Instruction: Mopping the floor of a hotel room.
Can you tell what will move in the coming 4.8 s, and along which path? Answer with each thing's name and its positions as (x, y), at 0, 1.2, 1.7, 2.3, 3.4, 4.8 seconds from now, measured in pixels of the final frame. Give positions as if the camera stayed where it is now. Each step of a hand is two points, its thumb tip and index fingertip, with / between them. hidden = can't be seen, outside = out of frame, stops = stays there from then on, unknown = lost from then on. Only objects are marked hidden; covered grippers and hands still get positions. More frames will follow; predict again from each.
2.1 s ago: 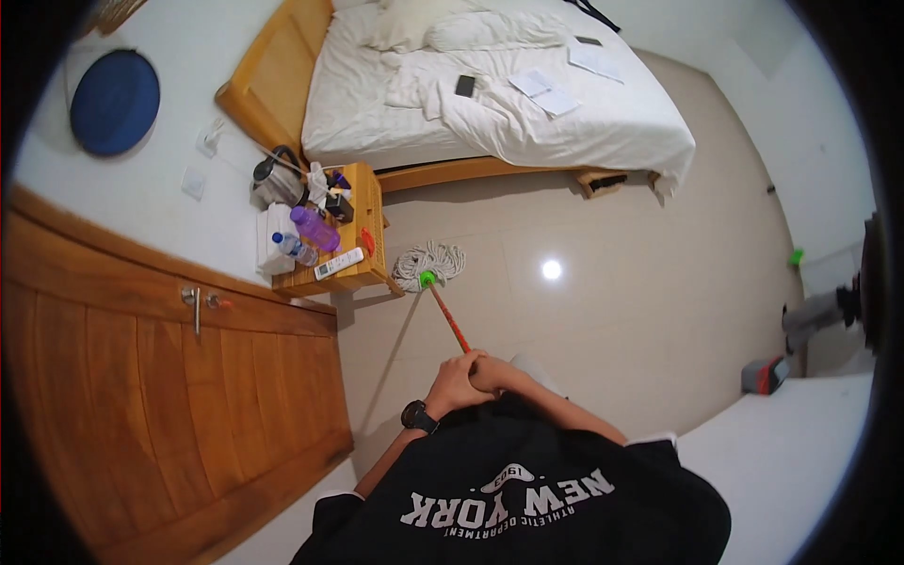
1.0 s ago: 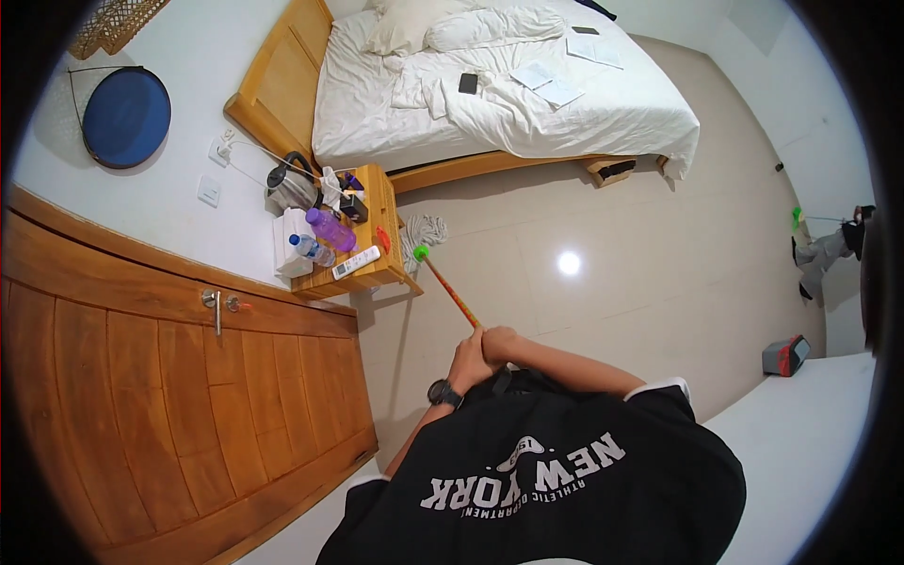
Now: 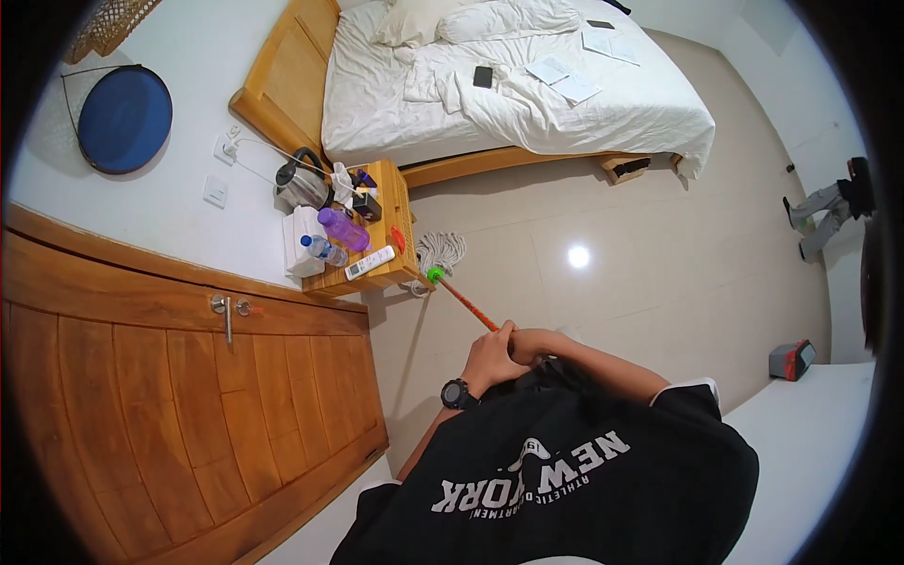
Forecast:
string mop with orange handle and green hub: (436, 274) (475, 237) (444, 226) (492, 223) (491, 230) (458, 271)
left hand: (532, 363)/(518, 331) (579, 283)/(570, 259) (564, 289)/(544, 265) (600, 270)/(581, 235) (597, 303)/(578, 266) (544, 392)/(526, 372)
right hand: (514, 363)/(507, 360) (568, 280)/(564, 272) (548, 288)/(546, 284) (582, 260)/(581, 258) (585, 291)/(582, 285) (522, 386)/(522, 380)

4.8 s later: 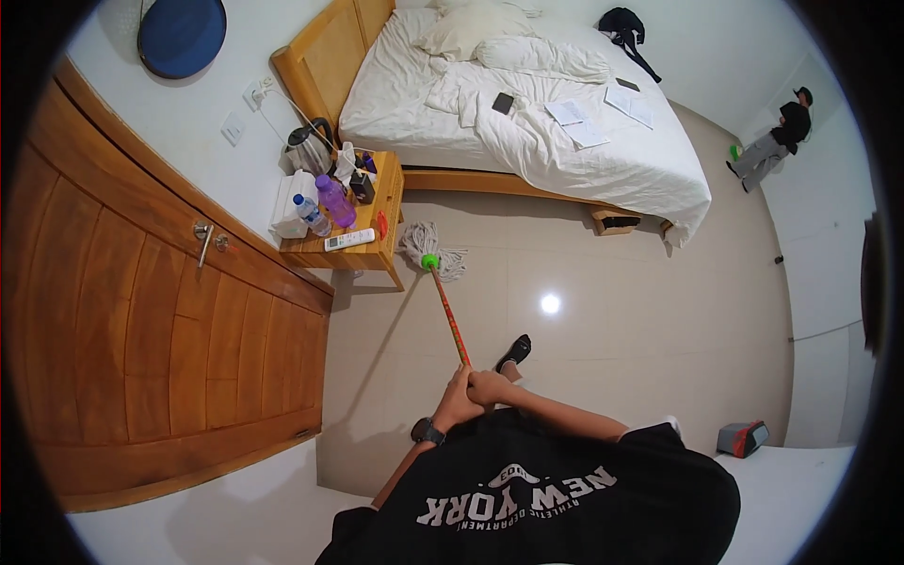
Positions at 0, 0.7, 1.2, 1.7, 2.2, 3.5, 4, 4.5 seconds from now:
string mop with orange handle and green hub: (431, 263) (482, 271) (490, 248) (506, 259) (513, 296) (526, 281) (550, 230) (550, 217)
left hand: (486, 400)/(472, 375) (484, 406)/(476, 381) (475, 392)/(475, 369) (485, 385)/(486, 362) (505, 400)/(507, 370) (520, 390)/(539, 378) (507, 339)/(515, 341) (506, 314)/(509, 319)
right hand: (465, 389)/(467, 385) (464, 395)/(462, 393) (458, 380)/(461, 383) (470, 373)/(469, 378) (484, 390)/(481, 395) (487, 392)/(480, 390) (484, 349)/(487, 344) (486, 318)/(485, 308)

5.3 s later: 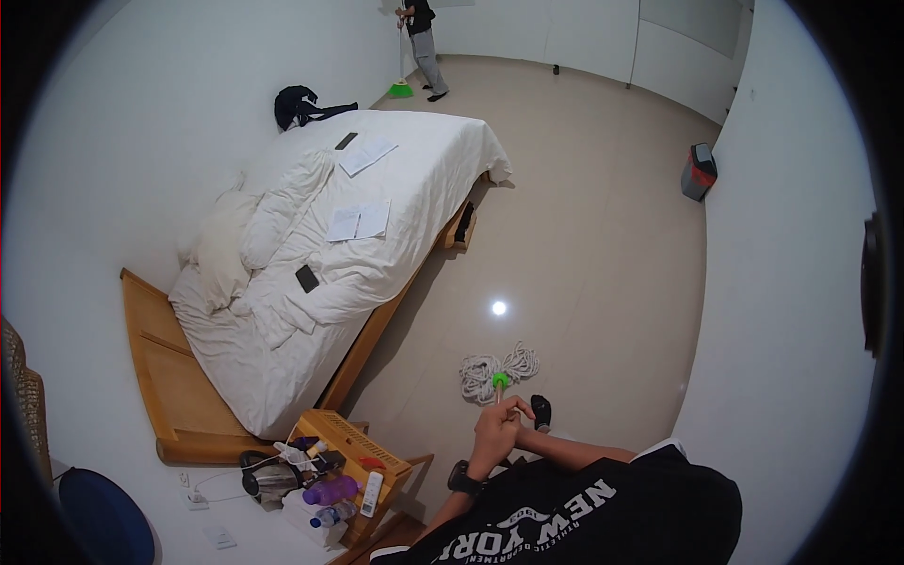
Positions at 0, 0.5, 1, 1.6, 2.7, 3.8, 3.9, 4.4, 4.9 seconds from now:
string mop with orange handle and green hub: (500, 380) (474, 360) (521, 375) (503, 403) (487, 406) (444, 378) (442, 396) (456, 389) (468, 371)
left hand: (509, 422)/(524, 415) (531, 462)/(539, 457) (531, 479)/(542, 477) (570, 508)/(575, 508) (530, 489)/(535, 485) (515, 474)/(522, 471) (508, 480)/(514, 478) (504, 457)/(513, 455) (546, 430)/(555, 425)
right hand: (479, 432)/(477, 423) (493, 460)/(505, 456) (503, 473)/(507, 465) (525, 507)/(523, 503) (509, 494)/(513, 488) (490, 469)/(492, 468) (480, 474)/(485, 472) (501, 468)/(491, 461) (523, 452)/(515, 445)

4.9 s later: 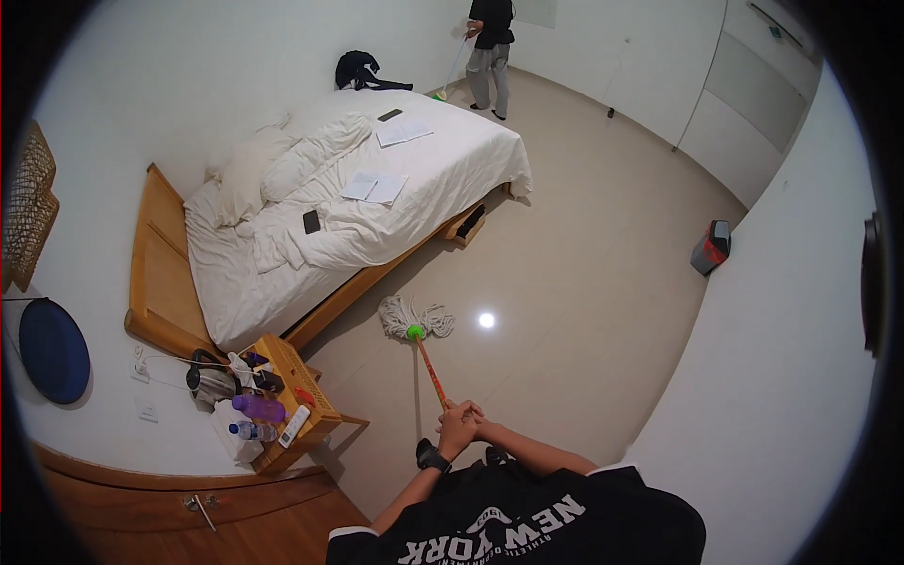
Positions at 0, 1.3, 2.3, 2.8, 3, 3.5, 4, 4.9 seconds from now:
string mop with orange handle and green hub: (417, 333) (443, 368) (453, 379) (458, 408) (454, 393) (454, 433) (461, 443) (448, 412)
left hand: (468, 414)/(477, 413) (494, 449)/(502, 445) (524, 486)/(530, 478) (515, 510)/(517, 505) (507, 508)/(508, 506) (498, 529)/(494, 523) (516, 543)/(512, 532) (491, 517)/(486, 515)
right hand: (440, 429)/(436, 420) (476, 456)/(474, 451) (466, 479)/(461, 468) (495, 510)/(488, 499) (481, 512)/(473, 500) (474, 534)/(467, 522) (489, 536)/(483, 524) unknown

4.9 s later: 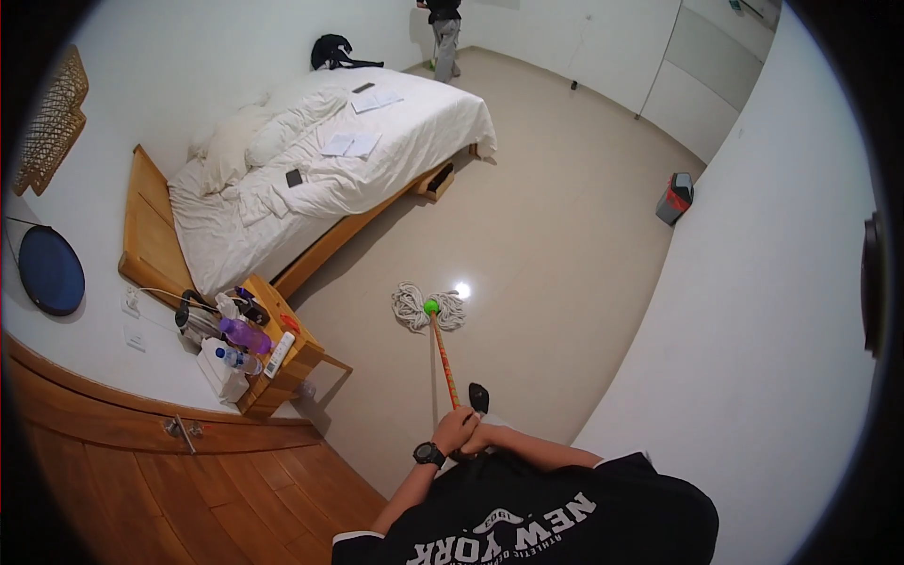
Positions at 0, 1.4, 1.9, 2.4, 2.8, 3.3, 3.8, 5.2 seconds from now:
string mop with orange handle and green hub: (432, 308) (382, 330) (374, 315) (375, 311) (390, 323) (372, 327) (363, 316) (380, 321)
left hand: (483, 418)/(477, 419) (459, 444)/(460, 416) (453, 411)/(453, 392) (462, 398)/(461, 378) (466, 377)/(460, 355) (455, 366)/(447, 346) stops

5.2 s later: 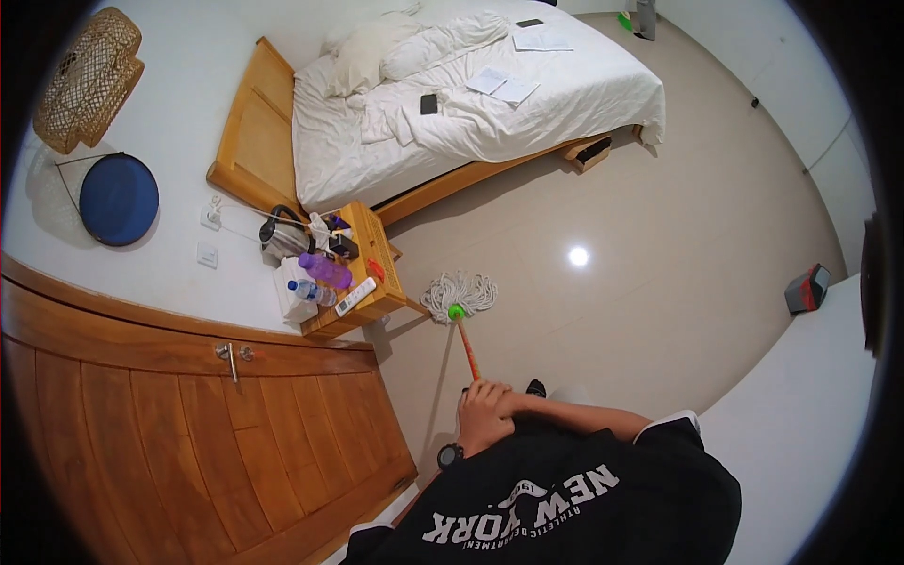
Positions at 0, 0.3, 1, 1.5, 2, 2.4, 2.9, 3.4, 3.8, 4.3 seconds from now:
string mop with orange handle and green hub: (458, 312) (434, 281) (451, 282) (452, 266) (480, 283) (449, 323) (438, 304) (452, 307) (403, 370) (367, 386)
left hand: (505, 411)/(510, 386) (502, 387)/(508, 367) (500, 407)/(515, 388) (495, 403)/(509, 383) (493, 430)/(509, 412) (441, 457)/(445, 437) (434, 434)/(437, 423) (424, 437)/(434, 428) (390, 475)/(393, 447) (442, 458)/(449, 429)
right hand: (479, 415)/(475, 410) (478, 390)/(473, 387) (485, 412)/(477, 401) (479, 398)/(470, 384) (497, 426)/(489, 413) (450, 451)/(444, 451) (444, 426)/(441, 428) (432, 436)/(429, 427) (390, 468)/(384, 454) (423, 456)/(433, 454)

